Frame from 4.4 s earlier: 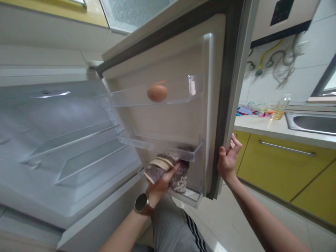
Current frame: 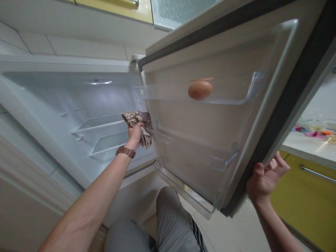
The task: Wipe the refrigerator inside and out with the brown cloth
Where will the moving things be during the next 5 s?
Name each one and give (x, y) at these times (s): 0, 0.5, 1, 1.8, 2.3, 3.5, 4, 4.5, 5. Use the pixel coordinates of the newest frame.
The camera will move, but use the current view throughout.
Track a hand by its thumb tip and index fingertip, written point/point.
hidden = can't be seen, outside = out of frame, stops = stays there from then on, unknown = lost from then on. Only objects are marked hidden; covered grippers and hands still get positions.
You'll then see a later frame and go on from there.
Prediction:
brown patterned cloth: (140, 126) (135, 123) (147, 129) (213, 147) (165, 128) (212, 148) (208, 147) (185, 136) (170, 129)
refrigerator door: (207, 118) (207, 118) (204, 118) (203, 117) (201, 116) stops
left hand: (143, 124)/(141, 122) (139, 126)/(138, 123) (154, 125)/(156, 123) (220, 150)/(231, 147) (168, 130)/(166, 130) (227, 155)/(234, 145) (214, 156)/(221, 153) unknown

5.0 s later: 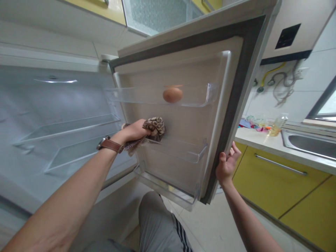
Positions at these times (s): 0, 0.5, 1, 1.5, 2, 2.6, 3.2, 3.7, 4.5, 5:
brown patterned cloth: (148, 132) (140, 125) (112, 116) (190, 134) (185, 139) (178, 139) (168, 139) (148, 135) (188, 140) (187, 139)
refrigerator door: (176, 119) (180, 123) (182, 123) (186, 120) (183, 120) (182, 119) (187, 116) (183, 116) (173, 115) (175, 114)
left hand: (148, 133)/(150, 132) (135, 122)/(137, 119) (109, 114)/(108, 114) (188, 137)/(194, 128) (144, 131)/(146, 130) (148, 132)/(146, 134) (165, 181)/(163, 177) (166, 174)/(166, 178) stops
right hand: (222, 153)/(231, 143) (222, 148)/(229, 139) (222, 142)/(226, 134) (223, 141)/(227, 135) (232, 142)/(240, 135) (167, 144)/(169, 137) (158, 142)/(161, 135) (140, 138)/(143, 132) (188, 143)/(185, 135) (190, 144)/(189, 134)

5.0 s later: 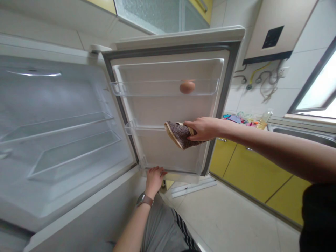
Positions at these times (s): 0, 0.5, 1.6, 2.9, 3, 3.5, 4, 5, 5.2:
brown patterned cloth: (185, 134) (175, 132) (160, 123) (135, 112) (137, 112) (158, 117) (185, 115) (182, 126) (180, 125)
refrigerator door: (171, 111) (173, 112) (177, 116) (172, 117) (172, 117) (171, 117) (171, 116) stops
right hand: (188, 138)/(186, 129) (169, 136)/(172, 129) (159, 123)/(158, 121) (127, 113)/(124, 113) (130, 114)/(125, 114) (159, 120)/(148, 120) (191, 118)/(179, 117) (191, 124)/(182, 125) (188, 124)/(179, 125)

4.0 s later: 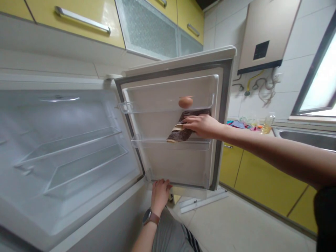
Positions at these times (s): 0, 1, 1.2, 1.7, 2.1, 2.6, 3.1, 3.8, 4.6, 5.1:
brown patterned cloth: (187, 125) (186, 135) (184, 135) (179, 137) (170, 136) (156, 137) (149, 137) (141, 130) (142, 126) (142, 126)
refrigerator door: (174, 127) (174, 124) (174, 125) (175, 123) (178, 124) (178, 124) (180, 124) (181, 124) (182, 126) (184, 121)
right hand: (193, 128)/(182, 128) (194, 134)/(186, 135) (192, 134)/(183, 135) (185, 134)/(179, 136) (176, 135)/(169, 136) (160, 137)/(154, 137) (152, 137)/(147, 137) (143, 134)/(137, 132) (138, 128)/(134, 128) (140, 129)/(132, 130)

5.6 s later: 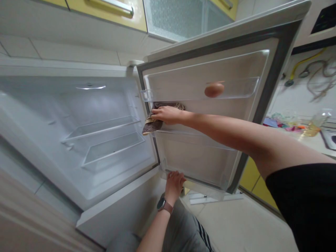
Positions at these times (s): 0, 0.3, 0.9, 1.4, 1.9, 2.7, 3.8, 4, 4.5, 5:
brown patterned cloth: (160, 118) (162, 123) (189, 117) (217, 118) (229, 118) (172, 115) (191, 126) (208, 127) (214, 116) (182, 115)
right hand: (161, 119)/(153, 120) (163, 126)/(155, 125) (192, 120)/(181, 121) (229, 116)/(215, 117) (244, 118)/(227, 118) (172, 116)/(165, 116) (196, 127)/(184, 129) (214, 127)/(201, 129) (224, 116)/(214, 116) (183, 116)/(176, 116)

